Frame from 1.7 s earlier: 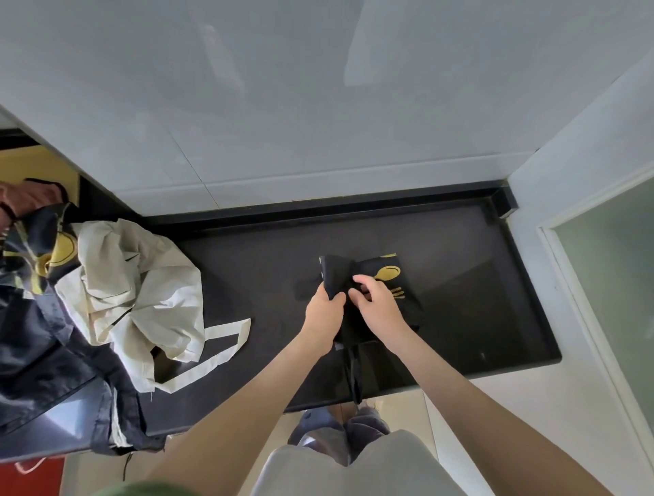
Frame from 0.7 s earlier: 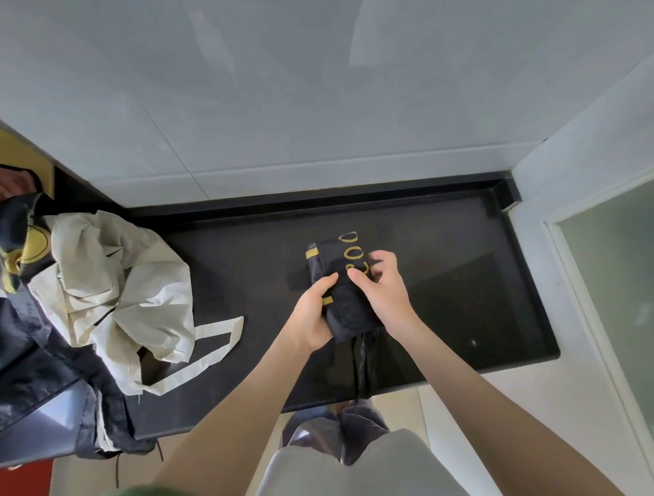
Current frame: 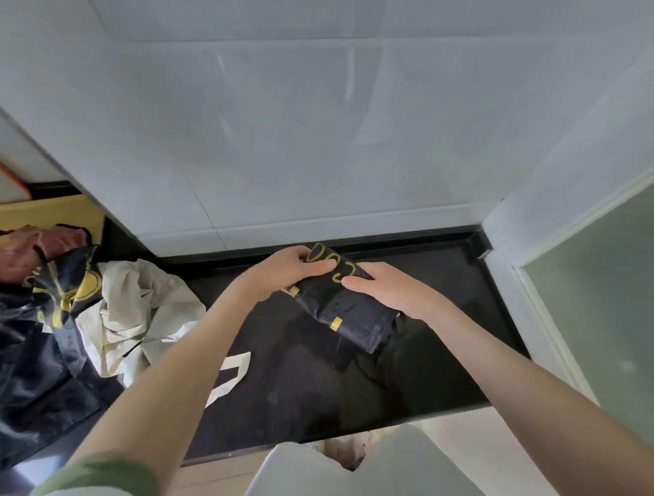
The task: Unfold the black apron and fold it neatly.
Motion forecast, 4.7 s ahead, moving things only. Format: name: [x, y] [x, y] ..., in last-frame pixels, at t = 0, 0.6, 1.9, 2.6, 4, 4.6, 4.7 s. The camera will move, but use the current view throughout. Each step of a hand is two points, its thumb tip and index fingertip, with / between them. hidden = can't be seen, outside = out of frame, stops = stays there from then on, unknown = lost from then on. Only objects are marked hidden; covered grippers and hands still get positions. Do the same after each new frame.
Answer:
black apron with yellow print: [340, 299] [354, 288] [314, 263] [322, 257] [344, 296] [362, 319] [368, 320]
left hand: [338, 261]/[329, 265] [352, 228]/[334, 248] [313, 234]/[325, 237] [308, 225]/[315, 212] [339, 263]/[347, 265] [367, 290]/[359, 299] [372, 290]/[375, 286]
right hand: [342, 276]/[341, 287] [359, 266]/[343, 273] [304, 304]/[296, 268] [328, 230]/[323, 208] [337, 248]/[337, 267] [351, 261]/[363, 277] [347, 261]/[357, 275]

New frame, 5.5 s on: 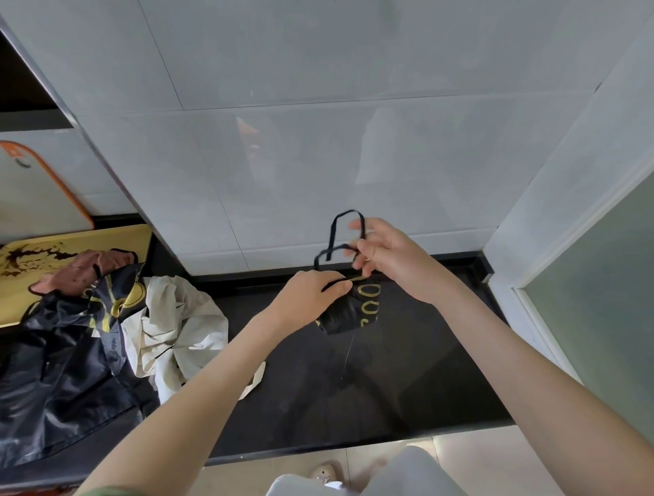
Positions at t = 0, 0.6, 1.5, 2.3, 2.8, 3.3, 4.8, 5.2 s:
black apron with yellow print: [350, 305] [354, 269] [356, 272] [368, 309] [356, 286] [369, 291] [373, 257] [374, 288]
left hand: [349, 278]/[350, 288] [343, 244]/[320, 255] [352, 251]/[360, 250] [372, 287]/[377, 278] [347, 269]/[357, 242] [367, 284]/[371, 264] [382, 261]/[364, 252] [373, 274]/[360, 240]
right hand: [355, 243]/[347, 229] [359, 242]/[358, 247] [362, 247]/[353, 233] [353, 265]/[362, 271] [361, 265]/[359, 253] [371, 278]/[370, 270] [390, 215]/[379, 231] [360, 246]/[362, 253]

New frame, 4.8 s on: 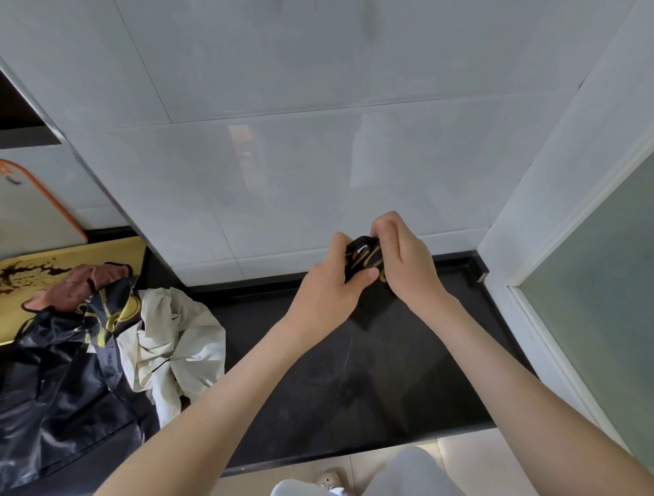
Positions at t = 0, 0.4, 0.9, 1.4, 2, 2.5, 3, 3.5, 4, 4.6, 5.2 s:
black apron with yellow print: [365, 262] [368, 293] [377, 323] [345, 246] [353, 246] [346, 245] [350, 250] [341, 235] [329, 273] [321, 333] [326, 335]
left hand: [375, 265]/[356, 257] [366, 278]/[352, 246] [381, 303]/[339, 240] [332, 236]/[333, 230] [338, 232]/[367, 230] [332, 226]/[354, 228] [331, 230]/[342, 242] [313, 225]/[319, 227] [305, 261]/[311, 262] [324, 343]/[331, 319] [341, 333]/[343, 341]
right hand: [380, 219]/[370, 236] [352, 252]/[355, 258] [361, 230]/[358, 236] [379, 244]/[368, 244] [366, 230]/[349, 220] [340, 255]/[328, 245] [374, 261]/[361, 257] [341, 278]/[342, 259] [365, 279]/[355, 297] [347, 327]/[344, 339] [383, 303]/[387, 295]

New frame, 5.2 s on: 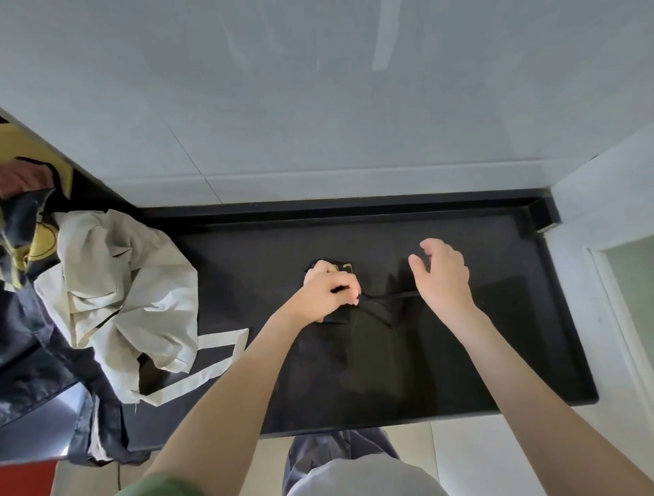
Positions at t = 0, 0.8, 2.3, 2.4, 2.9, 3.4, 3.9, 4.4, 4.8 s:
black apron with yellow print: [332, 291] [336, 292] [335, 294] [335, 294] [336, 292] [334, 288] [338, 293] [346, 293] [348, 295]
left hand: [352, 289]/[355, 303] [363, 285]/[362, 302] [334, 262]/[348, 279] [334, 262]/[347, 279] [335, 258]/[345, 284] [322, 263]/[318, 279] [345, 256]/[351, 280] [351, 273]/[338, 238] [353, 282]/[353, 259]
right hand: [414, 256]/[420, 244] [379, 250]/[371, 240] [343, 274]/[335, 288] [344, 282]/[338, 281] [370, 266]/[359, 269] [391, 256]/[388, 269] [339, 282]/[337, 280] [360, 274]/[349, 279] [363, 276]/[353, 278]

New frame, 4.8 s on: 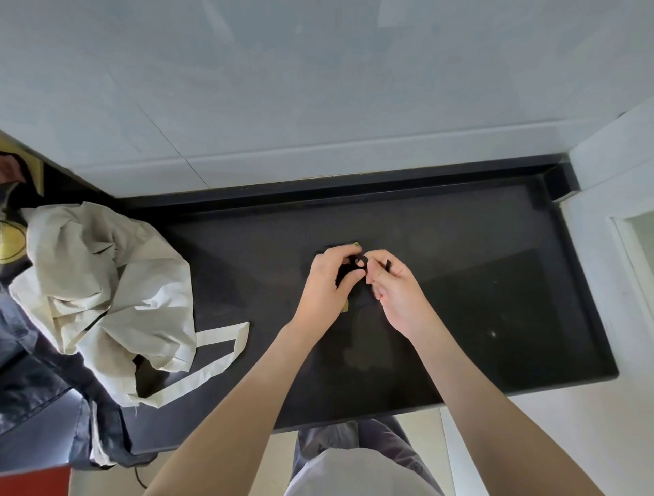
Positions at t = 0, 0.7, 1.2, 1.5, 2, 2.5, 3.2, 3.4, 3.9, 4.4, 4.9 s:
black apron with yellow print: [353, 281] [353, 288] [353, 292] [355, 293] [357, 292] [348, 297] [350, 299] [349, 300] [349, 298] [346, 297] [352, 297]
left hand: [357, 267]/[356, 242] [359, 262]/[366, 265] [364, 272]/[361, 275] [366, 279]/[358, 274] [357, 268]/[364, 276] [349, 269]/[357, 292] [361, 265]/[372, 284] [357, 272]/[373, 283] [357, 260]/[368, 280] [356, 256]/[362, 280] [366, 281]/[365, 275]
right hand: [367, 260]/[358, 262] [356, 276]/[359, 258] [366, 262]/[370, 269] [365, 274]/[358, 276] [371, 283]/[377, 263] [382, 284]/[381, 291] [377, 273]/[365, 281] [374, 280]/[360, 279] [364, 282]/[369, 271] [366, 279]/[360, 279] [379, 282]/[372, 285]

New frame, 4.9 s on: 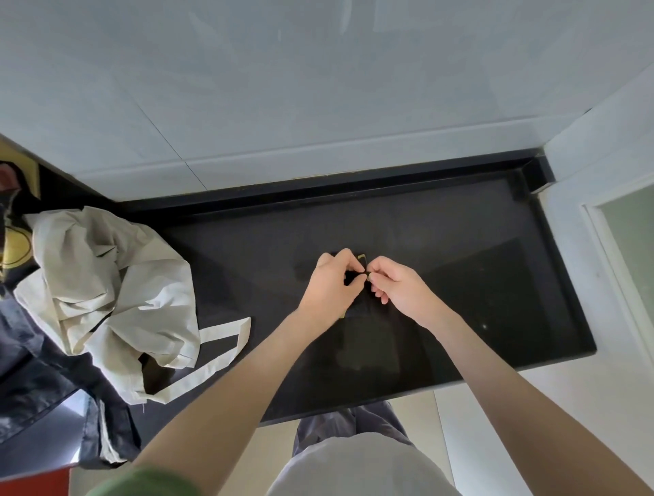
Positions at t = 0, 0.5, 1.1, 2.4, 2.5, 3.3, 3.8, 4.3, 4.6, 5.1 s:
black apron with yellow print: [348, 289] [353, 277] [359, 276] [359, 274] [361, 263] [382, 111] [465, 11] hidden hidden hidden
left hand: [361, 274]/[360, 268] [355, 285]/[357, 289] [367, 276]/[356, 268] [365, 303]/[352, 262] [360, 275]/[349, 243] [340, 85]/[371, 97] outside unknown
right hand: [373, 274]/[367, 278] [376, 269]/[368, 274] [377, 277]/[372, 279] [383, 259]/[375, 260] [385, 244]/[379, 243] [440, 145]/[431, 131] [537, 17]/[526, 76] unknown

